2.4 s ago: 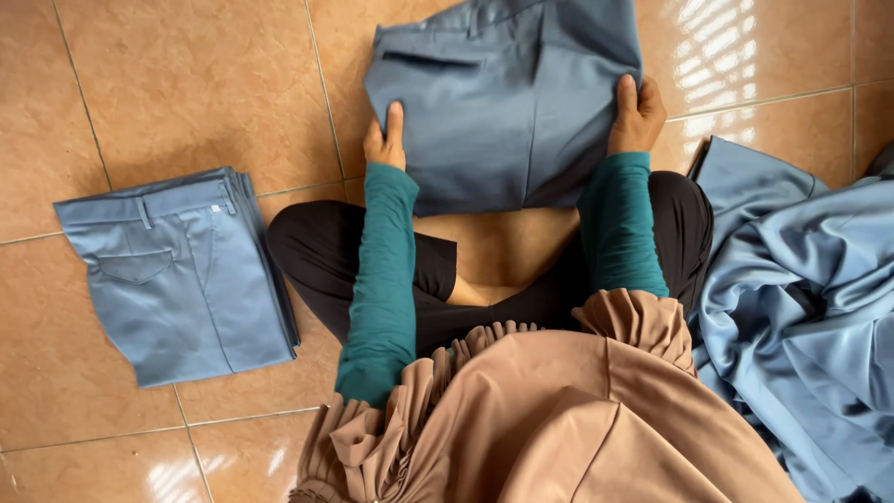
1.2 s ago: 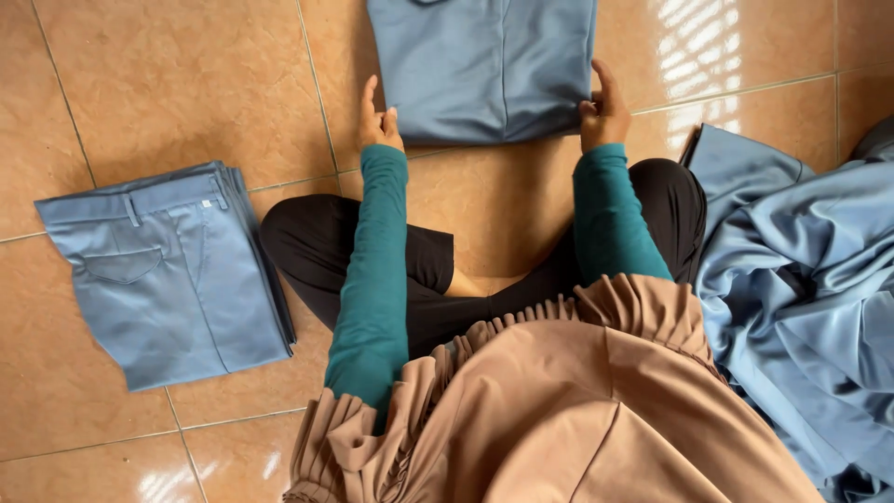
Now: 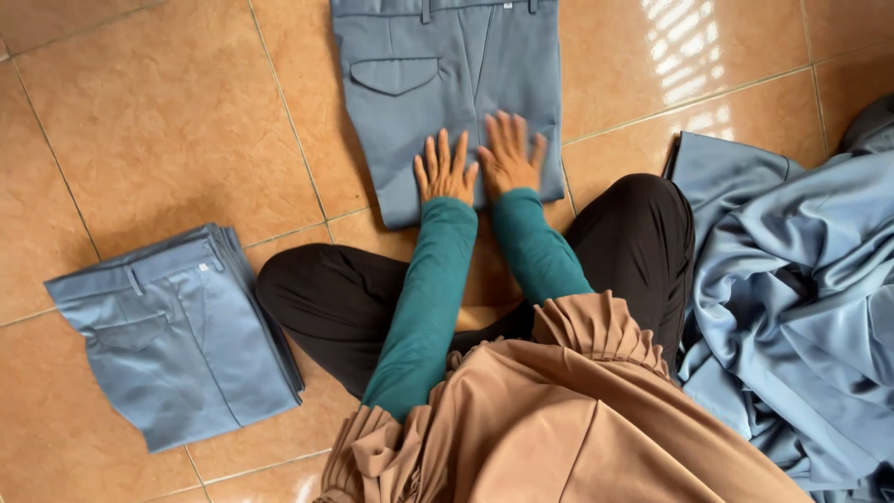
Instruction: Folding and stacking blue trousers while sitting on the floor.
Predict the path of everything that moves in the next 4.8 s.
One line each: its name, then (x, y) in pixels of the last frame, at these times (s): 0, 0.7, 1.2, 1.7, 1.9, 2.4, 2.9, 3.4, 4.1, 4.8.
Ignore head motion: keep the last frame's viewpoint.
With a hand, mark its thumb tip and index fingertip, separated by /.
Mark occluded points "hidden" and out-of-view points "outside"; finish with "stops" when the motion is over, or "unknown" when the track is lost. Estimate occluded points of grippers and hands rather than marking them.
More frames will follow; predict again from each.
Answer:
blue trousers: (454, 101) (456, 109) (476, 108) (484, 99) (457, 109) (178, 277) (210, 316) (190, 332) stops
left hand: (467, 167)/(463, 137) (378, 100)/(359, 74) (408, 132)/(377, 144) (424, 120)/(405, 138) (396, 116)/(384, 120) (92, 279)/(31, 277) (149, 366)/(124, 382) (131, 297)/(117, 277) (159, 259)/(133, 254) (195, 253)/(171, 242)
right hand: (489, 146)/(495, 116) (539, 75)/(551, 47) (541, 85)/(573, 61) (531, 88)/(551, 78) (499, 86)/(516, 80) (175, 261)/(176, 217) (224, 341)/(242, 305) (222, 263)/(203, 240) (213, 234)/(192, 228) (197, 256)/(190, 235)

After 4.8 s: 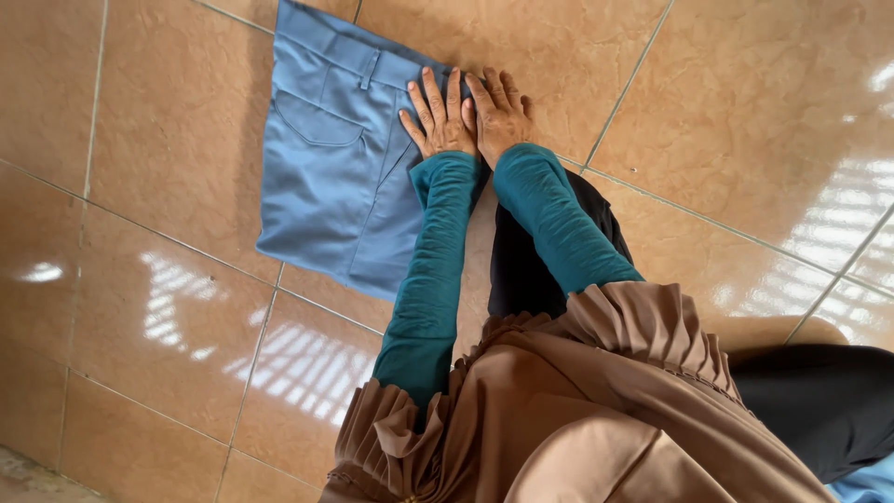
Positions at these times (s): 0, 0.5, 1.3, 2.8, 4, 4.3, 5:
blue trousers: outside outside outside outside (844, 484) (816, 467) (820, 439)
left hand: (468, 99)/(453, 69) (571, 91)/(556, 50) (891, 279)/outside outside outside (842, 175)/(817, 181) (873, 213)/(793, 179)
right hand: (468, 103)/(470, 75) (587, 104)/(604, 68) outside outside outside outside (847, 256)/(857, 245)

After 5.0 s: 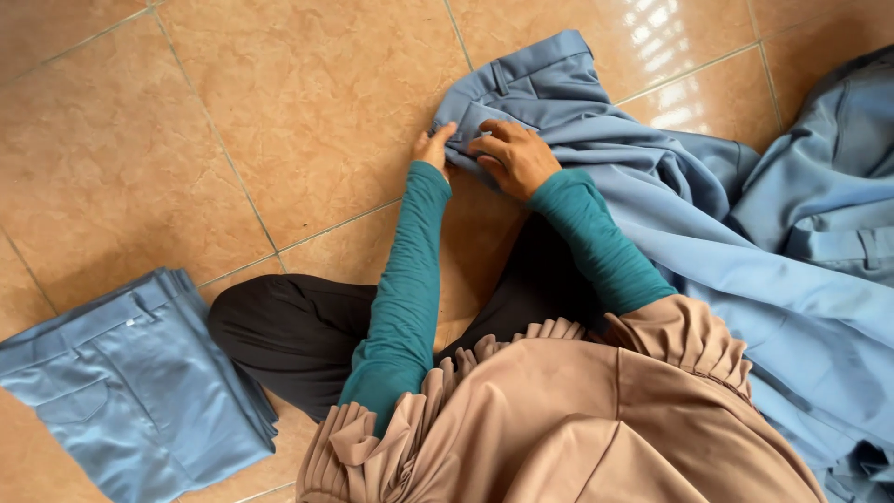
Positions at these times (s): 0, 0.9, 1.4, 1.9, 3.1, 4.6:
blue trousers: (698, 245) (649, 139) (543, 135) (466, 146) (456, 170) (366, 142)
left hand: (471, 112)/(434, 123) (342, 88)/(335, 92) (199, 159)/(182, 163) (295, 201)/(247, 179) (368, 182)/(373, 164) (313, 215)/(292, 178)
right hand: (481, 157)/(475, 146) (747, 55)/(733, 59) (497, 208)/(506, 171) (433, 204)/(441, 195) (515, 188)/(516, 186) (528, 65)/(550, 43)

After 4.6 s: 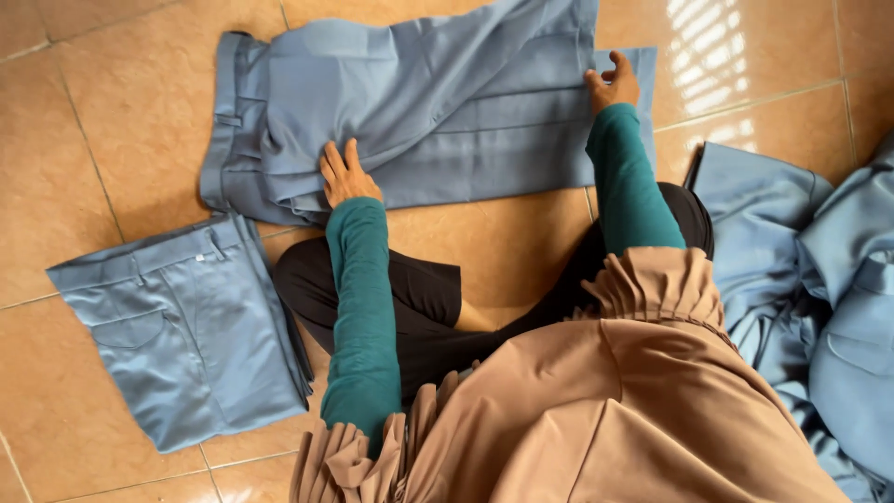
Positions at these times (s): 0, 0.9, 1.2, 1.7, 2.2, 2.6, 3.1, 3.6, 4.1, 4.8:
blue trousers: (426, 119) (427, 134) (428, 139) (438, 137) (437, 141) (442, 140) (452, 142) (437, 140) (429, 150) (420, 132)
left hand: (362, 183)/(351, 142) (310, 215)/(307, 174) (344, 206)/(341, 167) (416, 139)/(402, 108) (412, 120)/(406, 94) (446, 110)/(444, 104) (405, 135)/(405, 139) (442, 74)/(438, 83) (472, 107)/(477, 103) (440, 179)/(450, 176)
right hand: (589, 70)/(612, 53) (645, 159)/(651, 135) (624, 142)/(647, 117) (612, 104)/(631, 101) (642, 140)/(651, 134) (645, 125)/(650, 130) (669, 146)/(663, 148) (635, 161)/(635, 151) (616, 157)/(643, 149) outside

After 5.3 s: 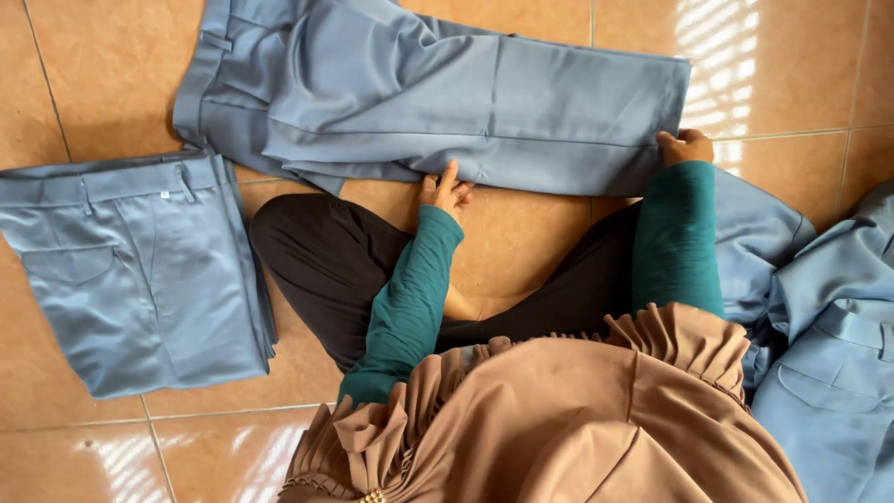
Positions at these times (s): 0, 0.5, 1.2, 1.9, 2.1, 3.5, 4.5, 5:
blue trousers: (433, 105) (447, 103) (463, 110) (465, 100) (456, 94) (525, 98) (490, 97) (495, 99)
left hand: (452, 164)/(452, 174) (449, 71)/(439, 34) (444, 45)/(452, 16) (534, 80)/(532, 37) (568, 125)/(571, 90) (400, 136)/(409, 124) (283, 101)/(258, 82) (501, 177)/(505, 167)
right hand: (659, 137)/(670, 139) (654, 144)/(669, 143) (656, 146)/(681, 144) (650, 84)/(675, 62) (584, 104)/(595, 74) (626, 144)/(625, 146) (511, 200)/(504, 190) (650, 175)/(636, 160)

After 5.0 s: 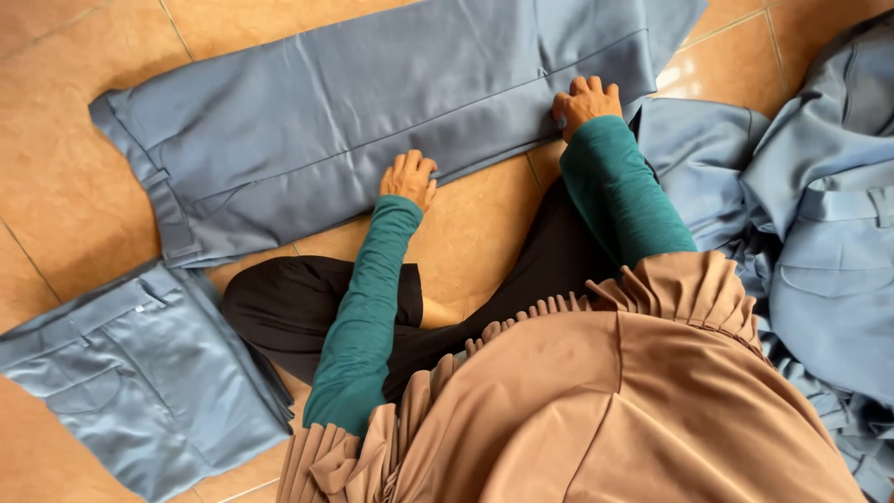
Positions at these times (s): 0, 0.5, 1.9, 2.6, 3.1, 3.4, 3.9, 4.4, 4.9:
blue trousers: (398, 112) (407, 115) (457, 102) (353, 119) (350, 119) (348, 116) (358, 118) (363, 119) (426, 130)
left hand: (432, 181)/(430, 171) (421, 190)/(419, 192) (559, 150)/(576, 122) (389, 131)/(368, 115) (427, 116)/(407, 85) (426, 113)/(406, 82) (428, 114)/(408, 84) (449, 169)/(402, 140) (502, 210)/(486, 159)

